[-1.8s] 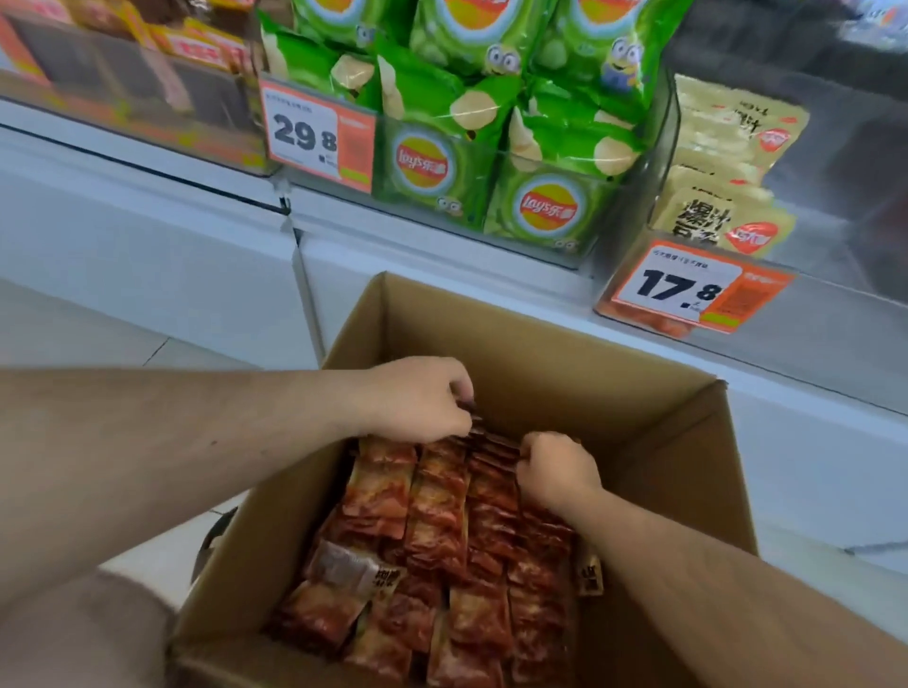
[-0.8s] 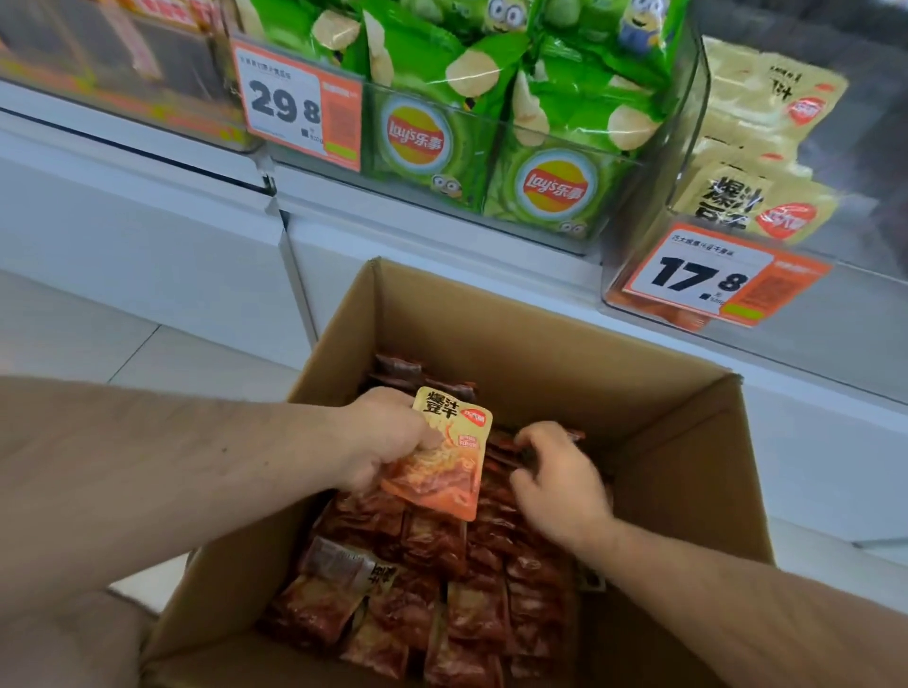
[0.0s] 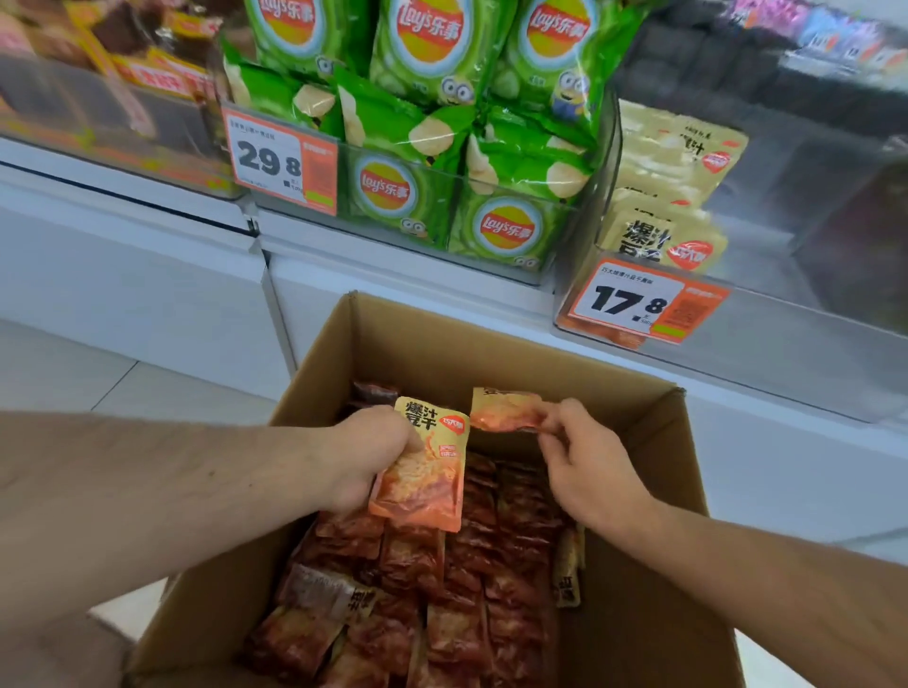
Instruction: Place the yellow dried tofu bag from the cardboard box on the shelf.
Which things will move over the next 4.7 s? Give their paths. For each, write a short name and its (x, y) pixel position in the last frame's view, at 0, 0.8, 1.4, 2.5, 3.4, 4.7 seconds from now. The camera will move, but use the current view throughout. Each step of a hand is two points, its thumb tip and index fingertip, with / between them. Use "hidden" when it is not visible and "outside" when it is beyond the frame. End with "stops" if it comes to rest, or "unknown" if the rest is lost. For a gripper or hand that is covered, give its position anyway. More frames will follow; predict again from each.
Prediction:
yellow dried tofu bag: (423, 464) (502, 372) hidden hidden hidden hidden
yellow dried tofu bag: (506, 410) (534, 381) (747, 271) (698, 196) (696, 184) (708, 186)
left hand: (413, 454)/(429, 440) (525, 401)/(547, 342) (760, 284)/(747, 199) (743, 162)/(681, 134) (741, 171)/(678, 150) (753, 175)/(687, 140)
right hand: (542, 433)/(544, 436) (539, 401)/(538, 369) (735, 283)/(706, 274) (684, 212)/(695, 207) (673, 197)/(683, 186) (695, 207)/(736, 213)

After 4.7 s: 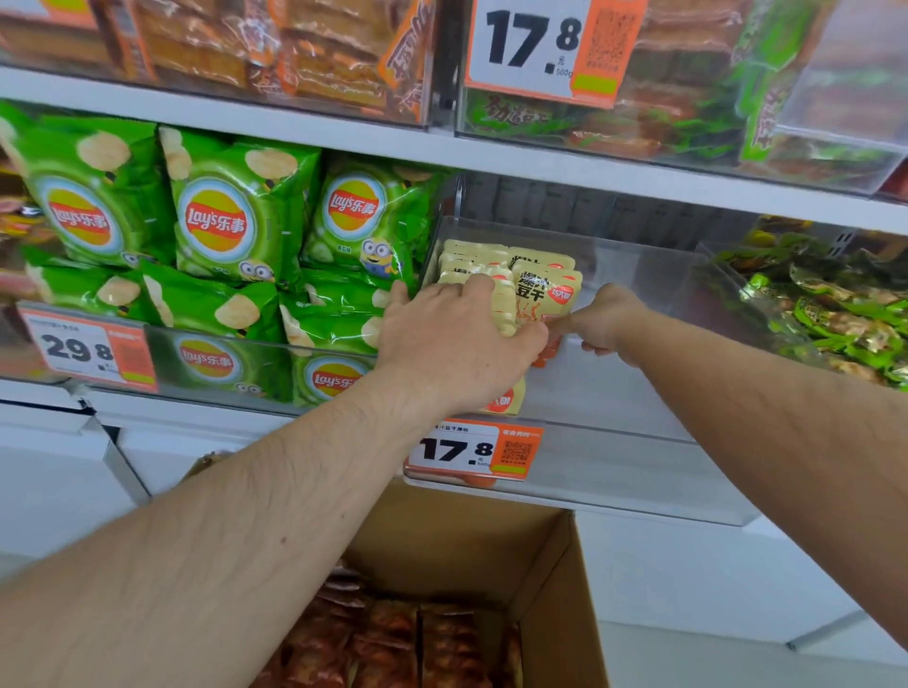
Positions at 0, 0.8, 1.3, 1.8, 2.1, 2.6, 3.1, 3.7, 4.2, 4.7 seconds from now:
yellow dried tofu bag: hidden hidden (437, 602) (261, 656) (266, 667) (253, 673) (255, 628) hidden hidden hidden
yellow dried tofu bag: hidden hidden hidden hidden (446, 627) (410, 622) (309, 631) (318, 582) (433, 510) (631, 307)
left hand: (539, 315)/(492, 283) (298, 635)/(313, 583) (280, 662)/(282, 645) (260, 663)/(266, 641) (265, 664)/(276, 636) (251, 668)/(267, 639) (270, 559)/(322, 588) (320, 578)/(333, 507) (453, 511)/(449, 428) (518, 321)/(478, 278)
right hand: (540, 325)/(578, 327) (434, 600)/(438, 595) (460, 603)/(456, 595) outside/(312, 647) (470, 636)/(474, 628) (436, 594)/(430, 599) outside (312, 613)/(306, 574) (429, 539)/(425, 528) (628, 329)/(638, 321)

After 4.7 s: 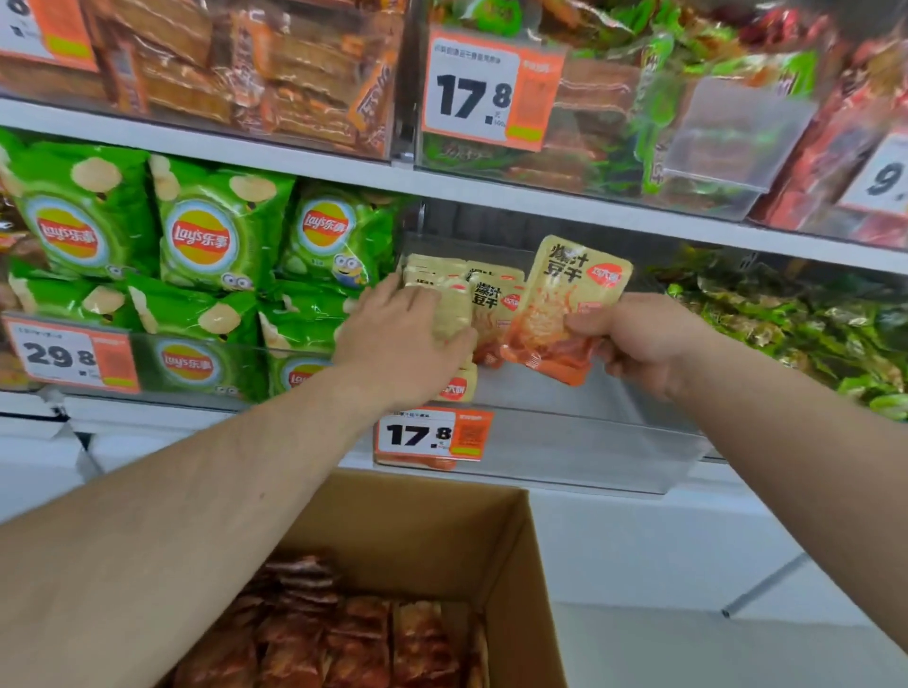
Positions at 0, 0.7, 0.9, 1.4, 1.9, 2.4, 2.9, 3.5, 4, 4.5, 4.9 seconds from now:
yellow dried tofu bag: (565, 311) (499, 316) stops
yellow dried tofu bag: hidden hidden hidden hidden hidden hidden (392, 638) (217, 665) (161, 673) (224, 630) (280, 617)
yellow dried tofu bag: outside outside outside outside outside outside outside outside outside outside (329, 650)
left hand: (471, 323)/(437, 287) (470, 331)/(428, 294) (471, 332)/(427, 294) (473, 330)/(429, 295) (417, 447)/(408, 387) (315, 662)/(327, 606) (289, 668)/(288, 679) (229, 680)/(237, 651) (177, 680)/(189, 644) (242, 631)/(261, 603) (333, 564)/(363, 588)
right hand: (564, 329)/(571, 322) (500, 328)/(505, 329) (507, 326)/(503, 325) (498, 343)/(500, 342) (470, 355)/(464, 344) (409, 614)/(420, 611) (397, 645)/(412, 644) outside outside (395, 612)/(383, 622) (379, 569)/(380, 558)

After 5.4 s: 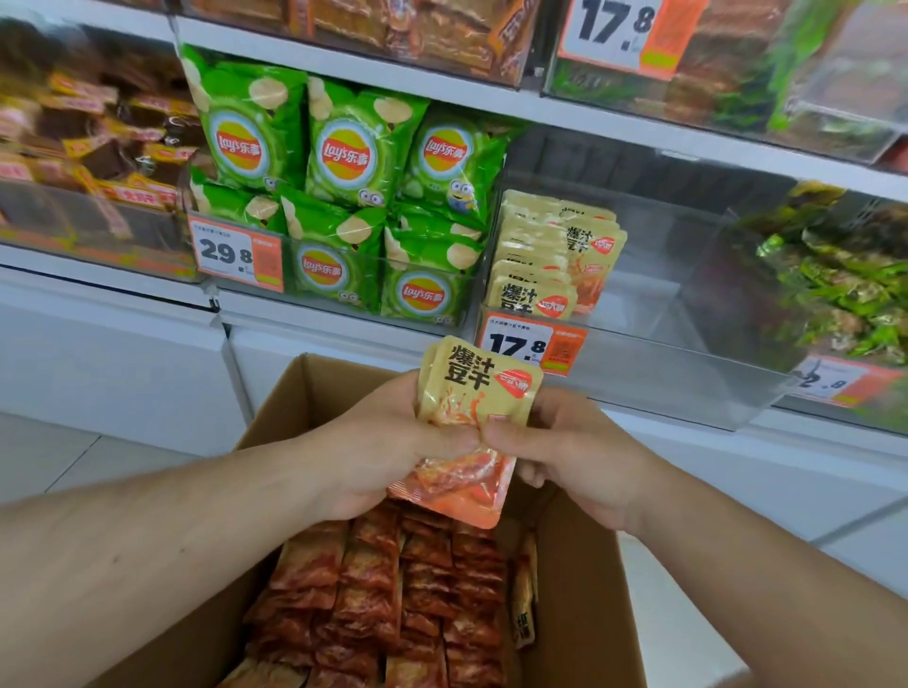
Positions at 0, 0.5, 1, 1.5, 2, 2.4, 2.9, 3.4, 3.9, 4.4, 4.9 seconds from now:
yellow dried tofu bag: (470, 431) (579, 364) (645, 260) (590, 270) (587, 270) (592, 265) (589, 257) stops
yellow dried tofu bag: hidden hidden hidden hidden hidden hidden hidden hidden (409, 495) (323, 503) (312, 497)
left hand: (488, 447)/(494, 400) (610, 384)/(604, 315) (577, 252)/(542, 237) (580, 259)/(545, 232) (579, 263)/(546, 229) (580, 263)/(551, 229) (483, 384)/(489, 340) (364, 469)/(371, 446) (351, 480)/(337, 490) (334, 502)/(321, 496) (313, 487)/(311, 485)
right hand: (471, 433)/(467, 420) (578, 369)/(559, 357) (649, 264)/(655, 260) (581, 276)/(590, 269) (570, 286)/(583, 287) (578, 287)/(604, 291) (512, 326)/(513, 337) (449, 504)/(447, 507) (429, 490)/(429, 493) (399, 466)/(403, 456) (413, 460)/(413, 465)

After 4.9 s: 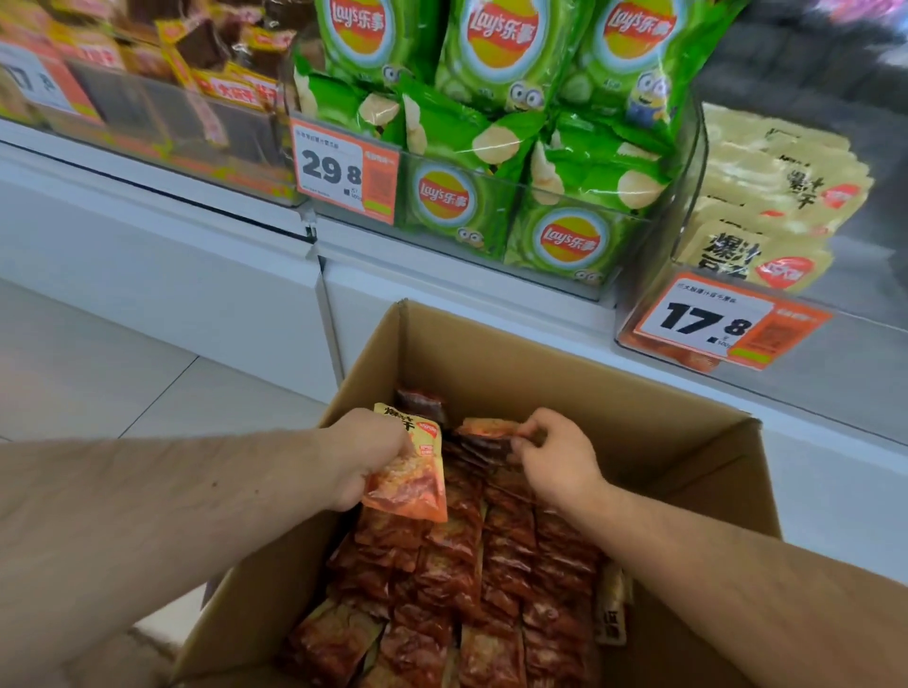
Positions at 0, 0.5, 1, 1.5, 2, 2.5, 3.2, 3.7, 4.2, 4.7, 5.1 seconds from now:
yellow dried tofu bag: (407, 464) (471, 435) hidden hidden hidden hidden hidden hidden hidden hidden hidden
yellow dried tofu bag: (488, 430) (521, 432) (638, 420) (839, 384) outside (793, 242) (791, 241) (812, 240) (818, 230) stops
yellow dried tofu bag: hidden hidden hidden hidden hidden hidden hidden hidden hidden (473, 443) (461, 429)
left hand: (408, 453)/(405, 450) (532, 414)/(536, 408) (636, 435)/(644, 338) (859, 414)/(883, 267) (835, 203)/(763, 185) (842, 221)/(767, 187) (846, 221)/(770, 194) (831, 221)/(779, 183) (668, 344)/(660, 293) (450, 429)/(456, 400) (433, 396)/(411, 438)
right hand: (516, 436)/(517, 442) (558, 498)/(556, 495) (643, 457)/(623, 412) (874, 386)/(872, 378) outside (790, 248)/(795, 245) (768, 250)/(780, 253) (781, 246)/(818, 252) (667, 300)/(682, 304) (491, 446)/(498, 436) (483, 445)/(482, 447)

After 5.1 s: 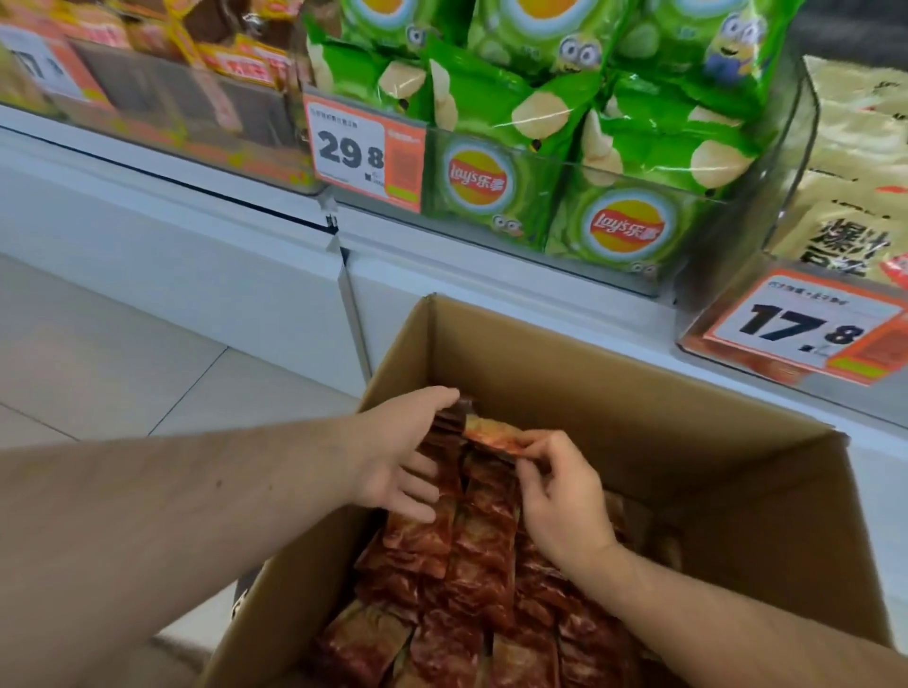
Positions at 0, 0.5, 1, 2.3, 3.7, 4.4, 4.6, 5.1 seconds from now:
yellow dried tofu bag: (495, 436) (450, 472) (435, 482) hidden hidden hidden hidden hidden
yellow dried tofu bag: hidden (531, 454) (526, 439) (886, 438) outside outside stops
left hand: (465, 402)/(441, 444) (449, 476)/(452, 457) (434, 482)/(442, 462) outside outside/(836, 123) outside/(899, 50) (760, 375)/(766, 295) (512, 469)/(516, 441)
right hand: (519, 453)/(518, 456) (560, 469)/(568, 454) (548, 444)/(552, 445) outside/(836, 431) (891, 245)/(900, 259) outside (868, 344)/(861, 323) (583, 503)/(581, 505)

